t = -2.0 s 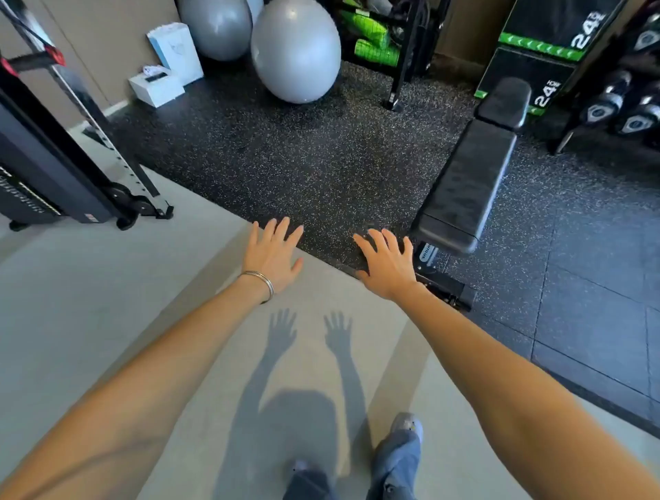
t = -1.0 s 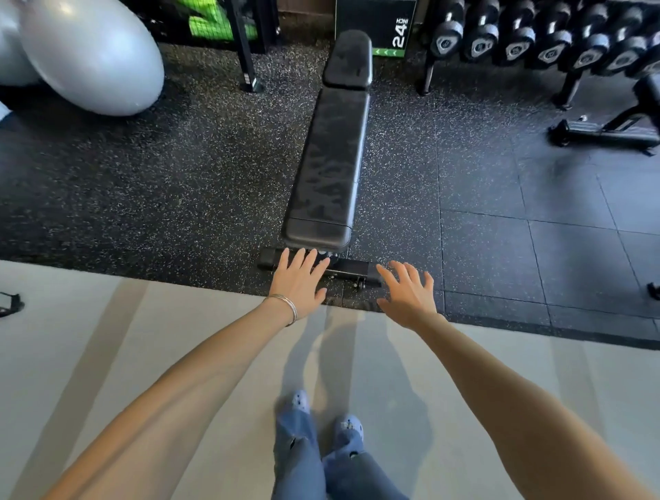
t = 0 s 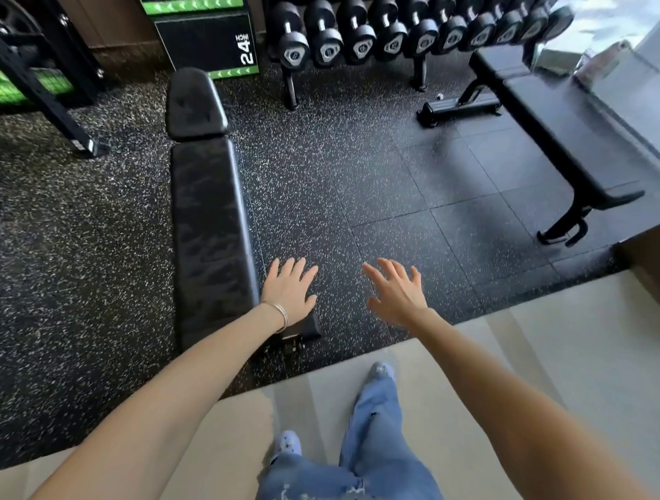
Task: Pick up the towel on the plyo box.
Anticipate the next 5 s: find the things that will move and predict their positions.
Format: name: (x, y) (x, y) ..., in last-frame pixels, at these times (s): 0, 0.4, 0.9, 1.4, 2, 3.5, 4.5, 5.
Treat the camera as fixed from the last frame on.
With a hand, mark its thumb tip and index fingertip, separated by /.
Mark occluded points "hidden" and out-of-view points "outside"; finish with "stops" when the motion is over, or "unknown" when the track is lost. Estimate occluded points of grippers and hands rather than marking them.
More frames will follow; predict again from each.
left hand: (316, 291)/(315, 260) (381, 219)/(372, 195) (377, 174)/(366, 156) (351, 119)/(341, 106) (341, 63)/(329, 56) outside outside outside
right hand: (366, 295)/(365, 258) (419, 224)/(416, 192) (407, 180)/(400, 153) (378, 121)/(370, 98) (362, 54)/(353, 37) outside outside outside

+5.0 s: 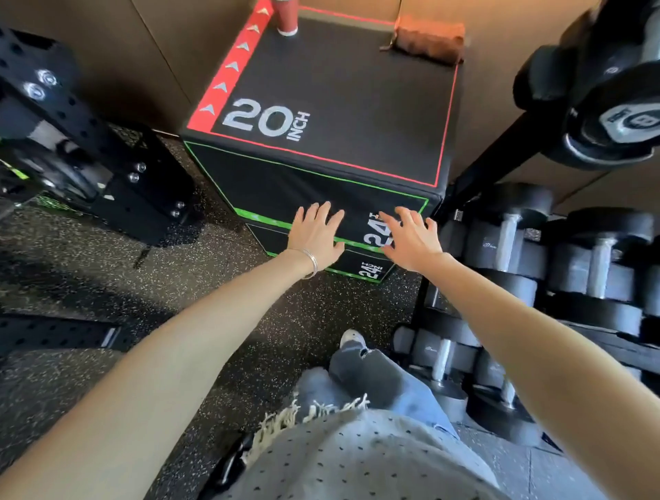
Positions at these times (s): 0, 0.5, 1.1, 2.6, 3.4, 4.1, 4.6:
brown cloth towel: (429, 39) (429, 39) (429, 39) (428, 38) (385, 108) (367, 127) (362, 139)
left hand: (342, 239)/(340, 207) (358, 164)/(357, 136) (364, 111)/(366, 88) (397, 46)/(409, 33) (354, 125)/(362, 112) (317, 168)/(310, 151) (322, 197)/(312, 177)
right hand: (384, 243)/(384, 208) (399, 172)/(401, 145) (408, 108)/(412, 83) (438, 56)/(435, 38) (384, 129)/(392, 116) (352, 143)/(345, 126) (353, 146)/(348, 134)

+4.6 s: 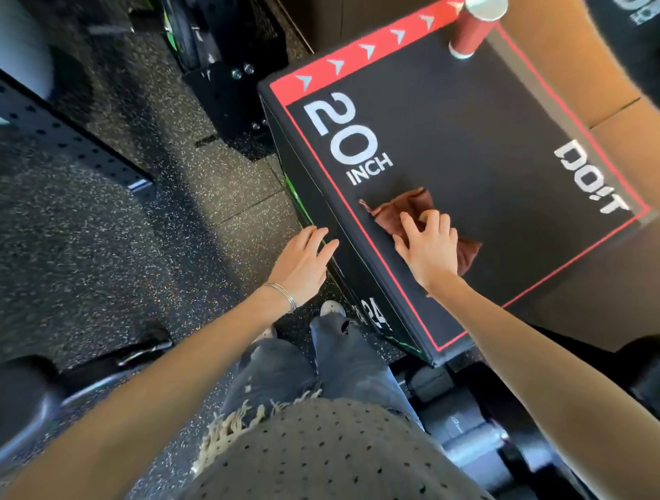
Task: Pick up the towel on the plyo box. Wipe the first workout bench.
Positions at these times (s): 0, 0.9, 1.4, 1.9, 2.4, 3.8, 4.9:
brown cloth towel: (421, 232) (81, 306) outside outside outside outside outside
left hand: (322, 262)/(332, 234) (72, 364)/(51, 337) outside outside outside outside outside
right hand: (401, 235)/(410, 217) (110, 314)/(112, 291) outside outside outside outside outside

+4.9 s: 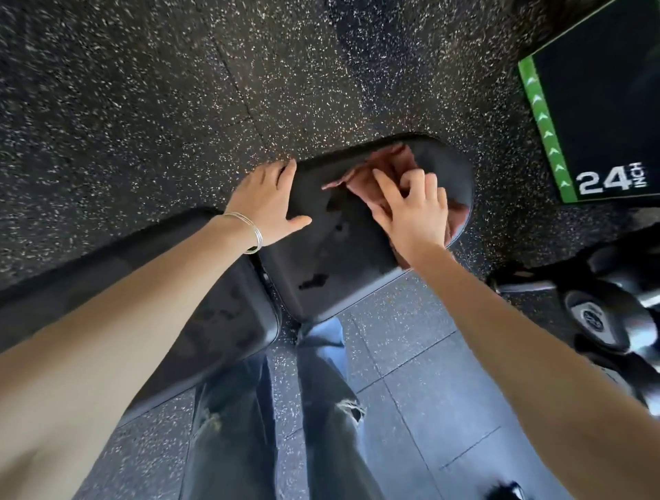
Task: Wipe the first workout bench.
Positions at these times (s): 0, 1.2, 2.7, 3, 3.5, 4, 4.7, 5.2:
brown cloth towel: (404, 196) (447, 219) (309, 259) (279, 183) (282, 241) (299, 278) (328, 282) (278, 231)
left hand: (308, 216)/(288, 154) (308, 209)/(293, 154) (225, 238)/(200, 198) (223, 242)/(195, 196) (215, 249)/(189, 201) stops
right hand: (374, 199)/(382, 174) (425, 214)/(439, 201) (285, 263)/(290, 247) (238, 174)/(259, 160) (257, 254)/(260, 236) (277, 289)/(279, 274) (303, 285)/(310, 265) (257, 249)/(258, 230)

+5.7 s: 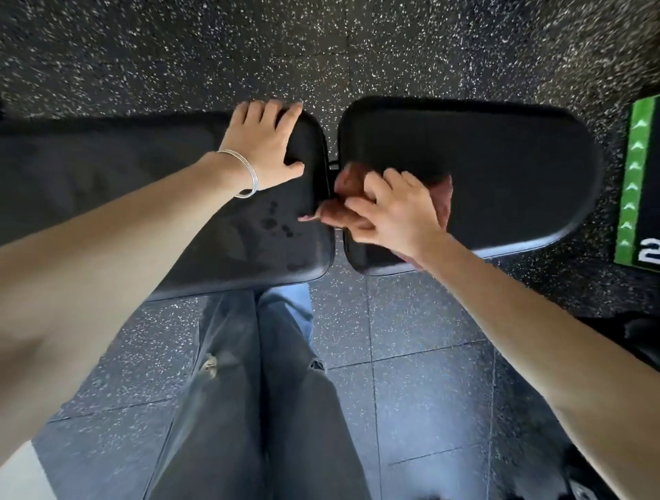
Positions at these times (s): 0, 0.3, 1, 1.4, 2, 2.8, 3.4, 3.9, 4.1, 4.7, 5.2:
brown cloth towel: (390, 206) (379, 193) (371, 136) (318, 138) (274, 212) (290, 176) (262, 152) (270, 223) (281, 145) (317, 227) (292, 234)
left hand: (298, 164)/(294, 101) (296, 161)/(289, 100) (269, 149)/(263, 98) (196, 147)/(186, 101) (178, 154)/(171, 105) (169, 196)/(140, 116) (155, 244)/(141, 144) (152, 245)/(141, 145) (151, 245)/(141, 146) (152, 246)/(142, 145) (137, 249)/(138, 146)
right hand: (365, 219)/(366, 210) (354, 209)/(358, 196) (328, 123)/(346, 111) (276, 113)/(297, 102) (247, 212)/(255, 195) (264, 157)/(285, 139) (226, 126)/(247, 106) (246, 226)/(250, 204) (250, 116)/(272, 99) (297, 216)/(320, 202) (275, 214)/(300, 198)

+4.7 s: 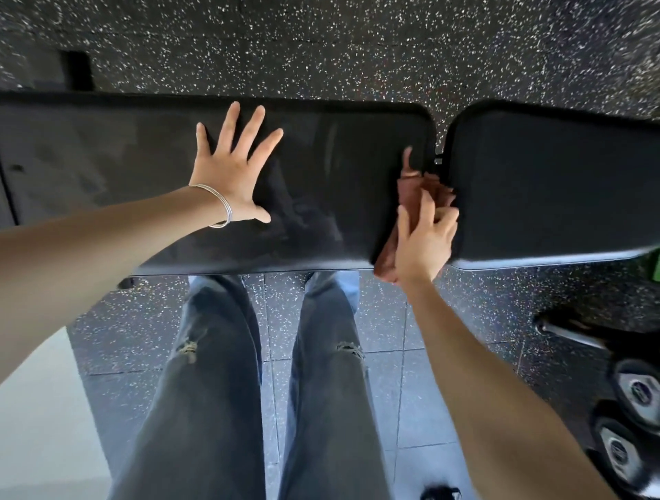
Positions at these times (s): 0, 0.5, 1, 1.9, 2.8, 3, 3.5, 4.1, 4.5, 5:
brown cloth towel: (418, 219) (394, 223) (366, 195) (293, 145) (328, 139) (232, 136) (271, 155) (290, 203) (307, 227) (228, 243)
left hand: (266, 222)/(276, 128) (256, 223)/(273, 129) (192, 217)/(204, 123) (191, 217)/(204, 123) (113, 211)/(101, 104) (115, 209)/(104, 100) stops
right hand: (402, 207)/(422, 196) (383, 203)/(405, 191) (353, 173)/(373, 156) (266, 134)/(282, 112) (309, 111)/(335, 103) (199, 117)/(221, 98) (248, 134)/(275, 123) (270, 180)/(298, 174) (286, 217)/(304, 196) (203, 240)/(216, 220)

